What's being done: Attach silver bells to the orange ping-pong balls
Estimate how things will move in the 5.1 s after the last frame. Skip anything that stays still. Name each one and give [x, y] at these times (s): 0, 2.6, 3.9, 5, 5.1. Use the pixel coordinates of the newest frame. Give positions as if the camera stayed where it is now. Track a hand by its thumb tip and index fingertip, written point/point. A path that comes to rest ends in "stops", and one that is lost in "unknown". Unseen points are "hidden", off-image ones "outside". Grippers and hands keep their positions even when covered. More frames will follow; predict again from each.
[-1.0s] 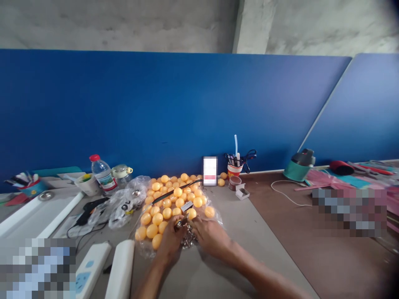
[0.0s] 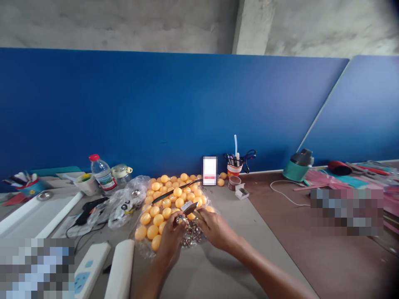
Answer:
small dark-bladed knife: [191, 208] [192, 209] [191, 210] [190, 221] [190, 221]
right hand: [199, 220]/[195, 219] [197, 222]/[193, 221] [199, 221]/[197, 223] [195, 228]/[192, 228] [194, 229]/[192, 229]

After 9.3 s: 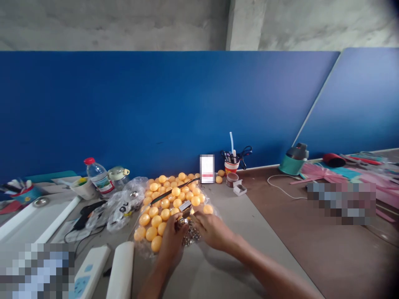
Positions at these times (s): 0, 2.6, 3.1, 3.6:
ping-pong ball with silver bells: [182, 223] [177, 223] stops

